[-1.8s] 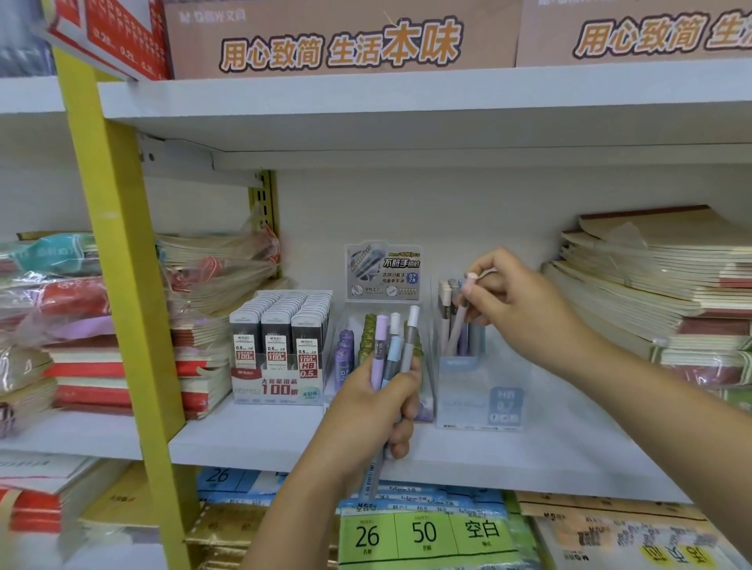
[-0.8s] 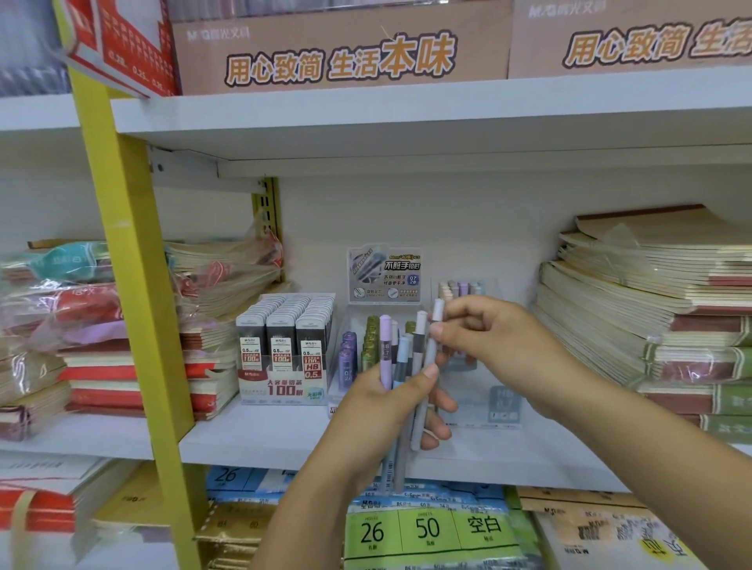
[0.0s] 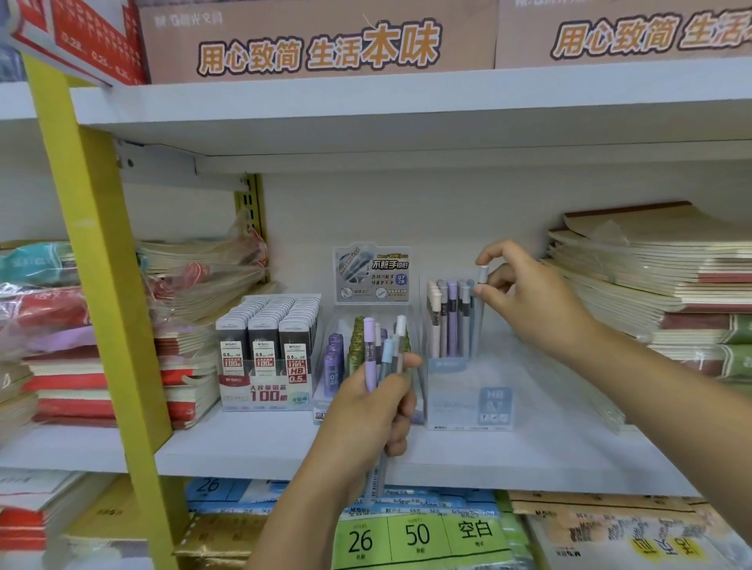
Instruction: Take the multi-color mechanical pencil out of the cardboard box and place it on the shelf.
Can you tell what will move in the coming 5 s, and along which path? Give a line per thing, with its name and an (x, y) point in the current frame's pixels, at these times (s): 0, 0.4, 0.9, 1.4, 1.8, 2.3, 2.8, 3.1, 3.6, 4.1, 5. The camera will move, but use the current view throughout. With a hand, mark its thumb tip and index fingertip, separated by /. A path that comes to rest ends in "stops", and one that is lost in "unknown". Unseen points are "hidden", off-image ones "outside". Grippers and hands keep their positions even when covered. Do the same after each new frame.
bunch of pastel mechanical pencils: (382, 394) (384, 394) (388, 395) (387, 394) (383, 393) (385, 396) (391, 393) (394, 391) (379, 394) (381, 396) (400, 390)
grey mechanical pencil: (396, 364) (404, 368) (411, 377) (475, 309) (492, 306) (479, 322) (468, 324) hidden hidden hidden hidden
grey mechanical pencil: hidden hidden hidden hidden hidden (398, 368) (411, 379) (426, 361) (469, 301) (450, 321) hidden
light blue mechanical pencil: (383, 402) (385, 401) (384, 406) (392, 413) (386, 407) (391, 420) (398, 412) (409, 410) (386, 414) (392, 410) (418, 398)
left hand: (402, 381)/(422, 359) (409, 369)/(423, 388) (418, 365)/(425, 364) (416, 355)/(433, 351) (403, 368)/(420, 360) (406, 360)/(428, 378) (415, 364)/(429, 362) (422, 357)/(443, 354) (401, 361)/(396, 387) (403, 361)/(413, 367) (429, 356)/(455, 350)
right hand: (474, 288)/(477, 267) (465, 290)/(472, 269) (469, 289)/(463, 282) (497, 254)/(493, 239) (495, 273)/(491, 257) (476, 291)/(484, 277) (463, 298)/(459, 281) (428, 314)/(423, 311) (475, 260)/(479, 247) (447, 294)/(455, 280) (429, 323)/(411, 310)

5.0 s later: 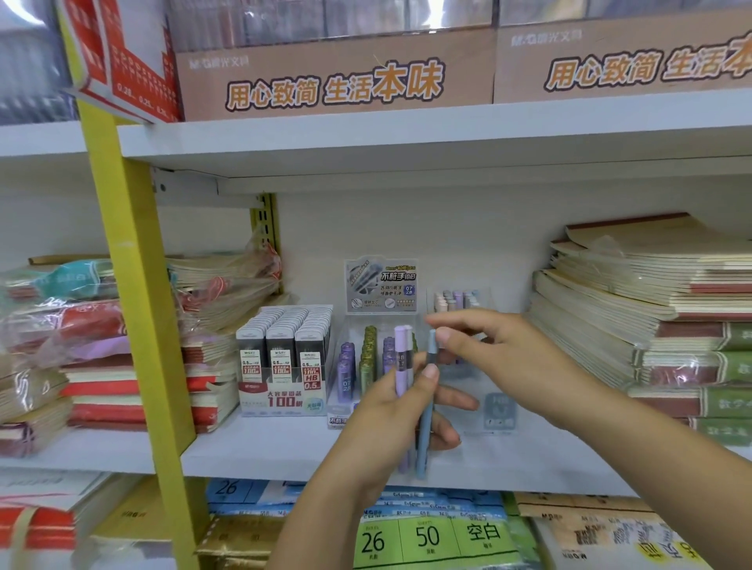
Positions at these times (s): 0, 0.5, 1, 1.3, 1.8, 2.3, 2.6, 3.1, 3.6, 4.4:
bunch of pastel mechanical pencils: (410, 395) (389, 388) (394, 394) (401, 395) (399, 394) (416, 390) hidden hidden hidden hidden
light blue mechanical pencil: (427, 402) (500, 298) (488, 326) (485, 321) (484, 329) hidden hidden hidden hidden hidden
grey mechanical pencil: hidden hidden hidden (409, 370) (408, 369) (428, 363) (459, 328) (488, 336) (482, 343) hidden
purple mechanical pencil: hidden hidden hidden hidden hidden hidden (412, 387) (402, 401) (404, 400) (450, 361)
left hand: (437, 363)/(461, 357) (420, 369)/(426, 385) (412, 375)/(425, 377) (418, 372)/(435, 374) (415, 370)/(434, 369) (436, 371)/(458, 366) (430, 366)/(453, 367) (417, 372)/(437, 372) (419, 369)/(445, 373) (461, 368)/(474, 370)
right hand: (436, 332)/(419, 320) (506, 257)/(504, 262) (483, 295)/(483, 293) (477, 286)/(489, 287) (483, 292)/(486, 286) (442, 329)/(427, 313) (478, 289)/(476, 276) (485, 303)/(484, 291) (476, 307)/(483, 292) (465, 311)/(452, 311)

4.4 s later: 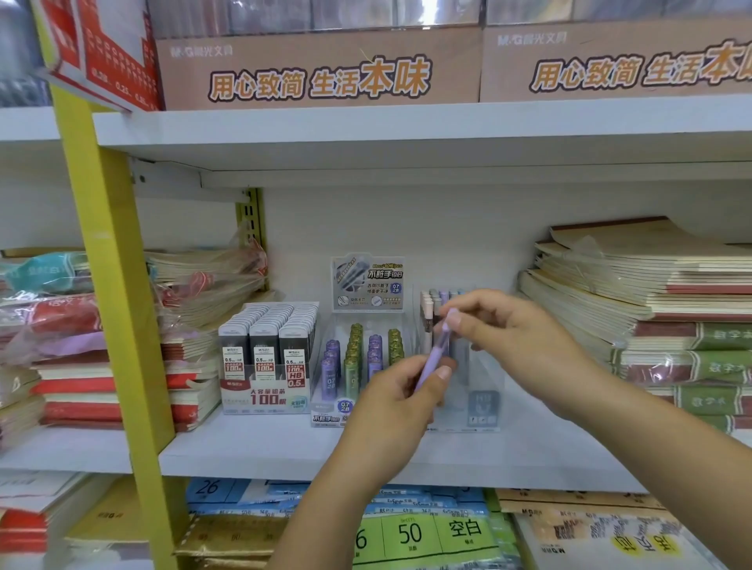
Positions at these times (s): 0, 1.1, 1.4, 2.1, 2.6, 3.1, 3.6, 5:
purple mechanical pencil: (434, 358) (449, 329) (447, 332) hidden hidden hidden hidden hidden
left hand: (444, 366)/(457, 368) (440, 391)/(441, 349) (440, 393)/(441, 346) outside outside outside outside outside
right hand: (449, 310)/(436, 309) (449, 290)/(448, 285) (452, 288)/(445, 292) outside outside outside outside outside

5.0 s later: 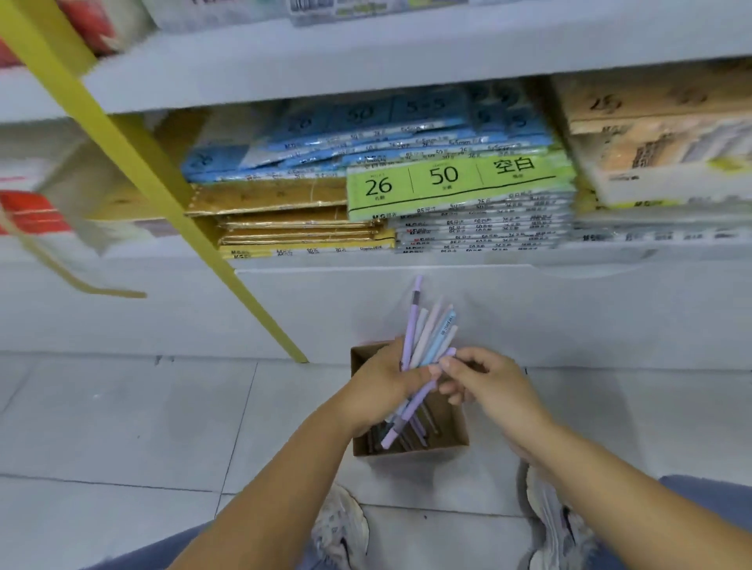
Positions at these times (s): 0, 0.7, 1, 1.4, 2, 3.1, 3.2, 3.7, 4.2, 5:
handful of purple, pink and blue pencils: (421, 347) outside outside outside outside outside outside outside outside outside
purple mechanical pencil: (418, 398) (469, 86) (492, 72) (499, 97) outside outside outside hidden hidden hidden
left hand: (440, 362)/(443, 336) (438, 101)/(458, 61) (396, 12)/(408, 34) outside outside outside outside outside outside outside
right hand: (442, 359)/(435, 362) outside outside (440, 87)/(426, 22) unknown

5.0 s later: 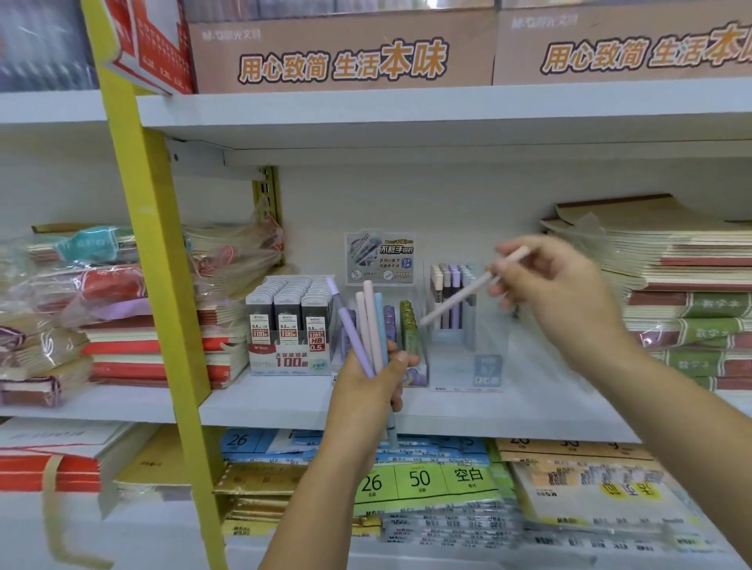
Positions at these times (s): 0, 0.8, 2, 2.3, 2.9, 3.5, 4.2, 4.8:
handful of purple, pink and blue pencils: (372, 350) (382, 359) (361, 361) (364, 365) (370, 357) (389, 355) (403, 359) (402, 362)
pale pink mechanical pencil: (474, 287) (446, 299) hidden hidden hidden hidden hidden hidden
light blue mechanical pencil: (383, 353) (396, 368) (458, 379) (444, 389) (463, 322) (480, 294) (481, 295) hidden
light blue mechanical pencil: hidden hidden hidden hidden hidden (406, 390) (419, 393) (425, 389)
left hand: (402, 351)/(400, 349) (403, 357)/(410, 355) (390, 356)/(390, 374) (402, 353)/(403, 363) (401, 351)/(411, 367) (414, 355)/(437, 372) (430, 358)/(436, 354) (435, 360)/(445, 352)
right hand: (500, 267)/(495, 254) (443, 286)/(454, 269) (438, 340)/(423, 331) (419, 377)/(420, 371) (510, 294)/(508, 280) (485, 273)/(478, 267) (485, 266)/(486, 263) (471, 289)/(457, 290)

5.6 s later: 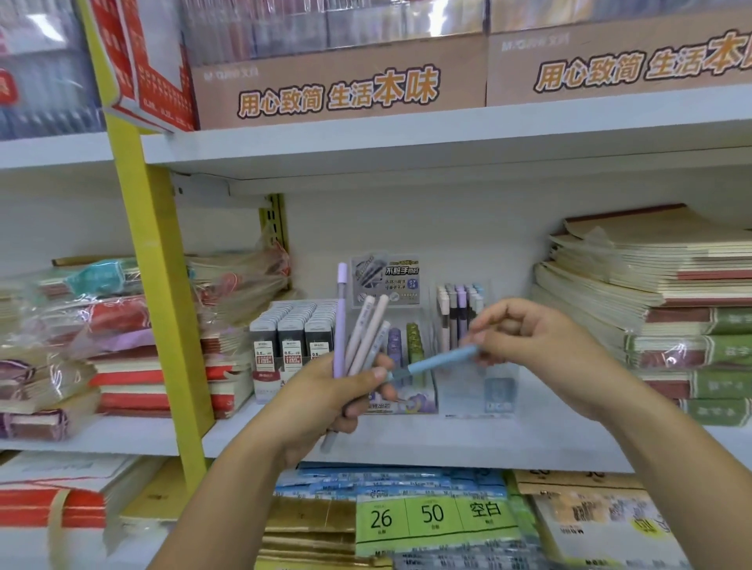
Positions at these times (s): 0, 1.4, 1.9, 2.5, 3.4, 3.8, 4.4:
handful of purple, pink and blue pencils: (355, 355) (402, 356) (407, 354) (411, 354) (393, 346) (394, 346) (399, 357)
light blue mechanical pencil: (432, 362) (495, 320) hidden hidden hidden hidden hidden
grey mechanical pencil: (367, 367) (420, 361) (422, 362) (463, 338) (513, 293) (491, 322) (489, 329)
left hand: (384, 373)/(392, 367) (422, 358)/(438, 358) (426, 359)/(444, 355) (440, 371)/(454, 363) (418, 352)/(413, 357) (414, 351)/(409, 371) (414, 361)/(409, 383)
right hand: (471, 339)/(467, 331) (490, 314)/(496, 283) (501, 302)/(494, 285) (479, 302)/(483, 287) (509, 283)/(531, 223) (486, 314)/(498, 273) (488, 315)/(493, 283)

